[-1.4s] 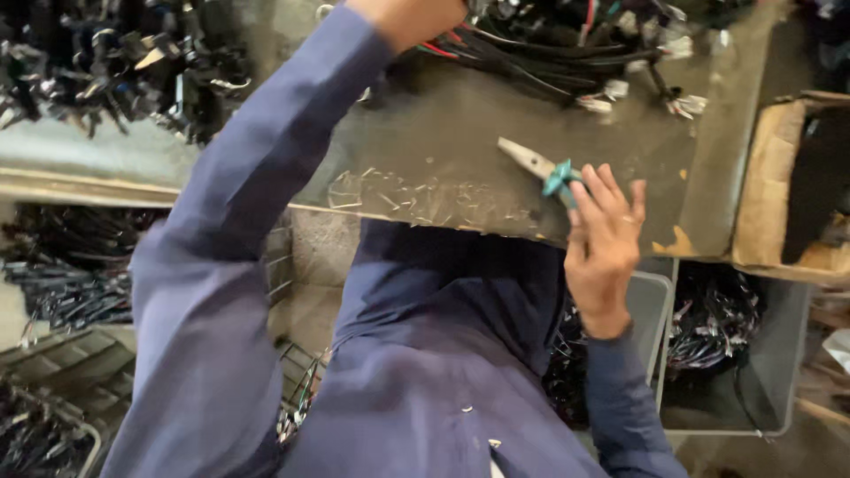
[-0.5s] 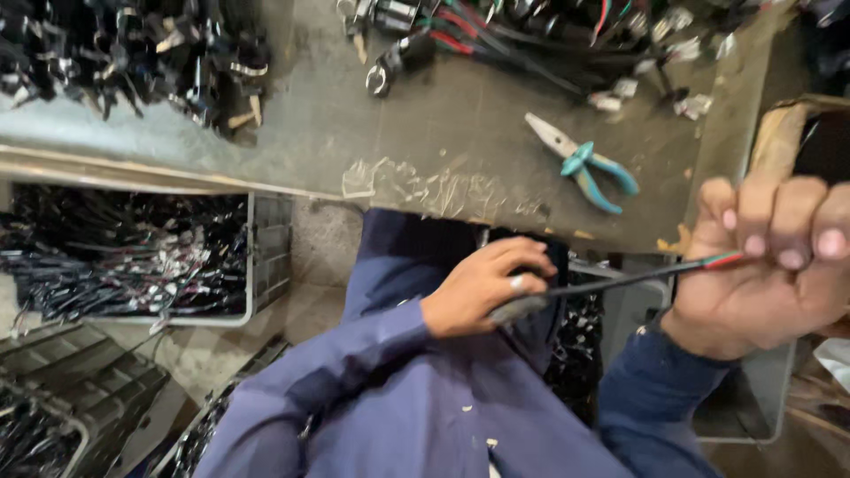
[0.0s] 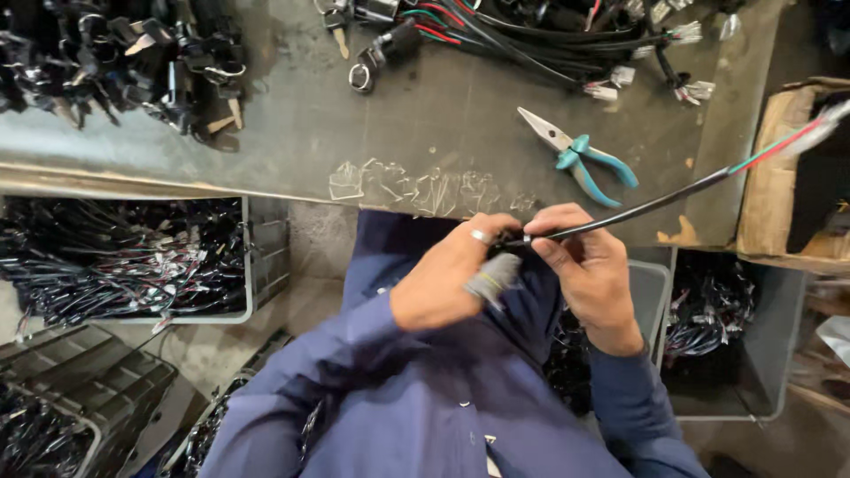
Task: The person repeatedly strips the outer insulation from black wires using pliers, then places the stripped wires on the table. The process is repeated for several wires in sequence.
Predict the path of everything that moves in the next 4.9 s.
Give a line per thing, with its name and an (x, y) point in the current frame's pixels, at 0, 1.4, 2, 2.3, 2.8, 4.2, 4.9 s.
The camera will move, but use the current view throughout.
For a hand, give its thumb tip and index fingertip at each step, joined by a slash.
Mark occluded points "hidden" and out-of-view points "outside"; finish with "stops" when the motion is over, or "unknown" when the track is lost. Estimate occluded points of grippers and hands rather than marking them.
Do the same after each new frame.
ignition switch with black cable: (611, 220) (624, 246) (551, 187) (569, 200) (611, 218) (613, 198) (562, 201)
left hand: (505, 266)/(514, 229) (509, 269)/(516, 231) (500, 242)/(497, 200) (509, 241)/(510, 211) (507, 266)/(510, 222) (501, 266)/(503, 226) (507, 249)/(509, 219)
right hand: (543, 245)/(547, 229) (517, 248)/(554, 205) (497, 275)/(501, 229) (509, 268)/(513, 233) (548, 252)/(562, 232) (513, 256)/(552, 212) (510, 264)/(505, 237)

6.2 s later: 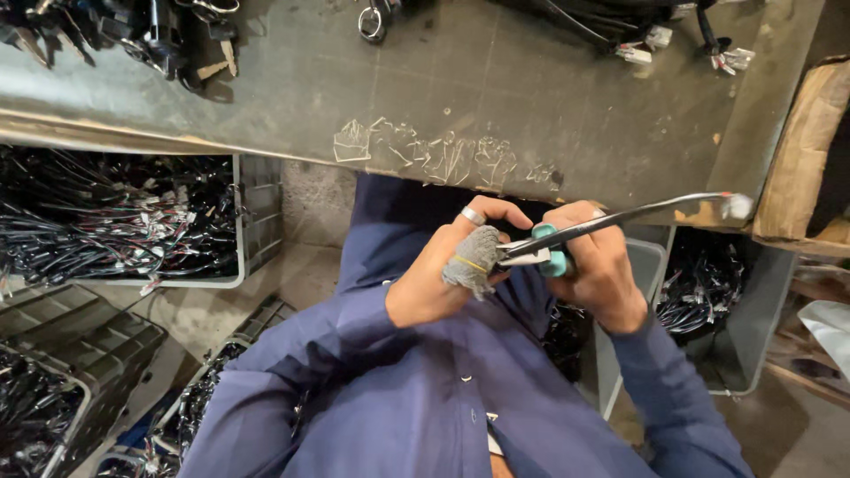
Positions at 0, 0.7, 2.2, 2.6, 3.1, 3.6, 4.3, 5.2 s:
teal-handled needle-nose pliers: (547, 251) (525, 248) (527, 250) (576, 153) (591, 153) (613, 103) stops
ignition switch with black cable: (591, 224) (528, 146) (343, 162) hidden hidden hidden hidden hidden
ignition switch with black cable: hidden hidden hidden hidden hidden outside (682, 254) (649, 188)
left hand: (509, 263)/(517, 224) (486, 236)/(483, 222) (361, 203)/(352, 147) outside (498, 32)/(523, 6) outside (577, 291)/(605, 265) (528, 239)/(540, 188)
right hand: (543, 253)/(544, 227) (542, 262)/(528, 222) (528, 250)/(526, 229) (579, 196)/(598, 148) (603, 190)/(609, 150) (562, 214)/(564, 191) outside/(846, 219) (558, 220)/(573, 202)

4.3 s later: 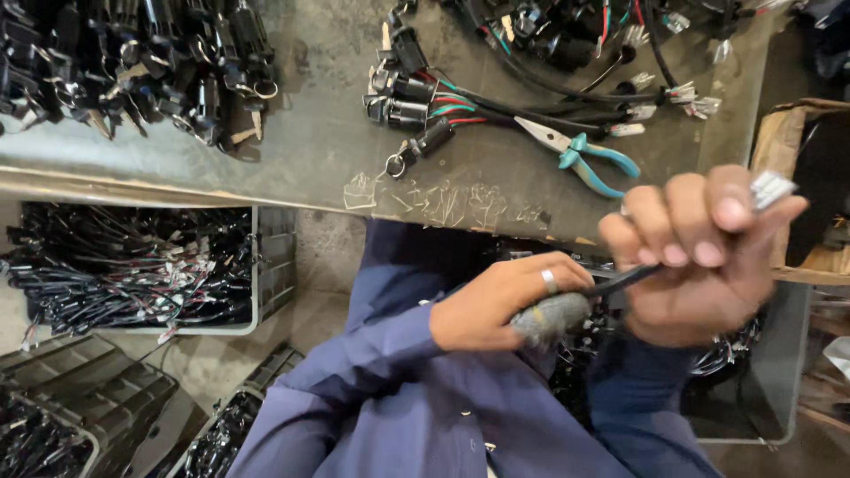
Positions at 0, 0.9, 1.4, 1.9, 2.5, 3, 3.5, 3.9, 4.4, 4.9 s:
teal-handled needle-nose pliers: (572, 151) (572, 151) (572, 151) (572, 151) (572, 151) (572, 151) (599, 266) (534, 283) (518, 280) (511, 280)
ignition switch with black cable: (631, 278) (600, 223) (590, 240) (544, 187) (542, 213) (594, 251) (535, 177) (567, 240) (513, 184) (515, 195)
left hand: (548, 318)/(568, 292) (502, 274)/(507, 228) (484, 297)/(522, 246) (487, 242)/(481, 222) (491, 256)/(490, 227) (508, 251)/(519, 239) (486, 225)/(489, 221) (503, 270)/(515, 252) (475, 273)/(480, 236) (469, 278)/(468, 262)
right hand: (824, 217)/(755, 238) (528, 256)/(539, 239) (517, 270)/(522, 261) (511, 261)/(503, 230) (494, 291)/(492, 252) (508, 288)/(511, 268) (555, 282)/(565, 267) (537, 297)/(534, 260) (529, 301)/(517, 255) (530, 293)/(514, 259)

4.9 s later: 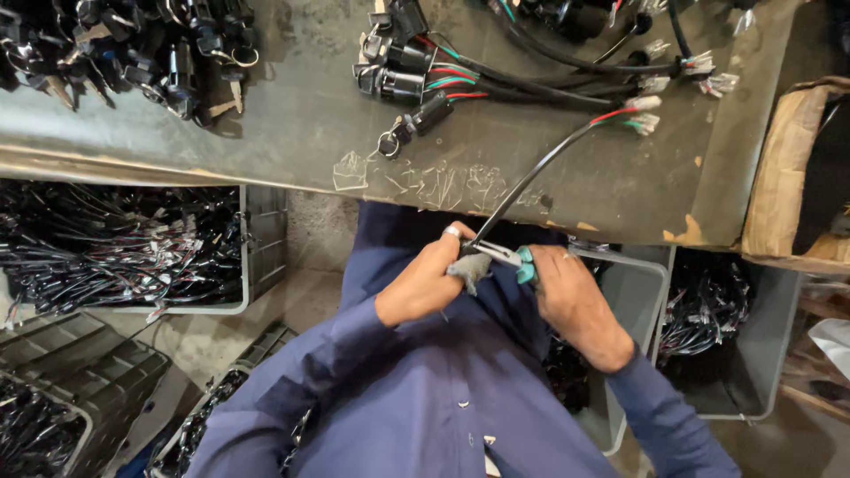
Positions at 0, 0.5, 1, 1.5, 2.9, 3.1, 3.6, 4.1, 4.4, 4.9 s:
teal-handled needle-nose pliers: (523, 264) (510, 264) (495, 267) (525, 249) (577, 219) (566, 153) (612, 134) stops
ignition switch with black cable: (534, 173) (533, 173) (529, 175) (470, 156) hidden hidden hidden hidden hidden hidden
ignition switch with black cable: (482, 72) (482, 72) (482, 72) (482, 72) (482, 72) (482, 72) (602, 170) (644, 275) (646, 266) (658, 265)
left hand: (480, 261)/(480, 244) (455, 267)/(456, 231) (438, 258)/(443, 221) (445, 251)/(431, 209) (279, 111)/(251, 82) (346, 24)/outside (500, 200)/(530, 161) (536, 292)/(560, 265) (542, 289)/(556, 271) (542, 301)/(549, 284)
right hand: (543, 278)/(529, 243) (515, 278)/(512, 251) (492, 289)/(493, 258) (513, 264)/(515, 239) (558, 222)/(576, 191) (559, 197)/(584, 148) (654, 142)/(593, 114) outside outside outside

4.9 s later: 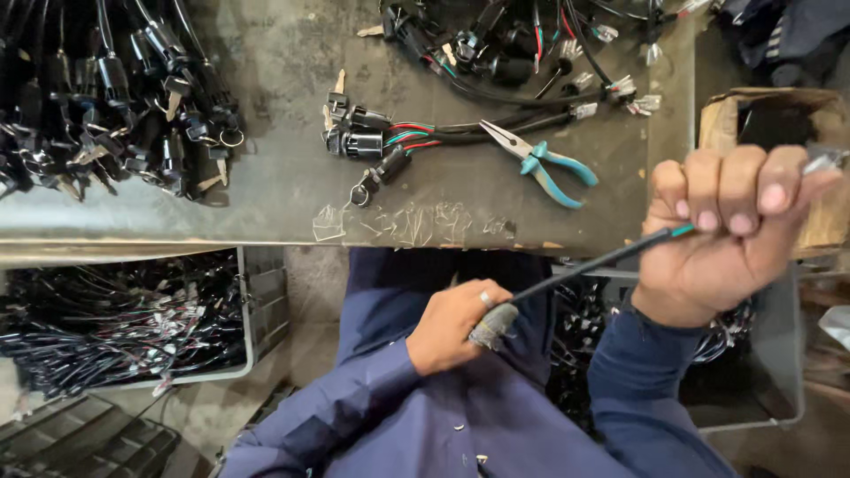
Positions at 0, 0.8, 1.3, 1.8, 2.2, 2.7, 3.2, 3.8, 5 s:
ignition switch with black cable: (595, 263) (587, 220) (571, 223) (565, 222) (572, 234) (594, 241) (546, 207) (525, 198) (591, 260)
left hand: (511, 313)/(515, 297) (478, 279)/(484, 245) (470, 300)/(491, 256) (472, 293)/(483, 250) (484, 281)/(481, 243) (480, 288)/(498, 257) (483, 275)/(472, 242) (479, 264)/(474, 228) (478, 282)/(492, 263)
right hand: (835, 167)/(760, 209) (515, 262)/(516, 242) (488, 276)/(492, 268) (488, 261)/(494, 256) (512, 258)/(517, 242) (503, 273)/(525, 216) (492, 282)/(512, 243) (477, 297)/(476, 256) (513, 294)/(505, 281)

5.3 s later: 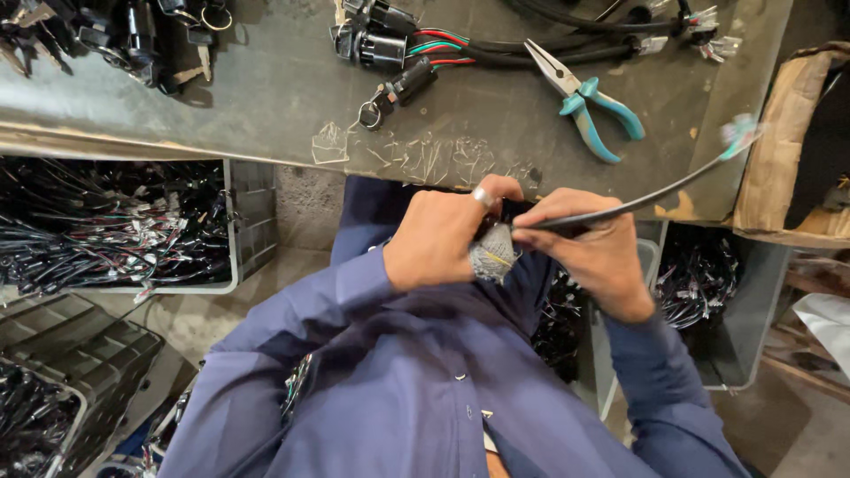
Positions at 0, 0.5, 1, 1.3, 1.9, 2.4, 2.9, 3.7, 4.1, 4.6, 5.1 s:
teal-handled needle-nose pliers: (579, 98) (579, 98) (579, 98) (579, 98) (508, 252) (532, 225) (512, 239) (492, 246) (485, 250) (482, 239) (487, 248)
ignition switch with black cable: (611, 212) (581, 184) (602, 205) (617, 181) (557, 166) (559, 186) (515, 130) (510, 132) (510, 135) (513, 136) (524, 153)
left hand: (509, 246)/(513, 194) (506, 222)/(500, 170) (520, 239)/(518, 189) (514, 214)/(508, 179) (479, 193)/(493, 171) (481, 233)/(489, 195) (463, 234)/(459, 216) (437, 233)/(435, 210) (428, 226)/(428, 203) (432, 253)/(443, 190) (467, 257)/(472, 208)
right hand: (521, 239)/(523, 224) (513, 230)/(513, 205) (512, 248)/(511, 221) (492, 251)/(511, 196) (503, 276)/(503, 231) (530, 242)/(528, 199) (525, 258)/(514, 221) (497, 254)/(490, 234) (481, 273)/(480, 238) (486, 267)/(470, 231) (467, 255)/(471, 230)

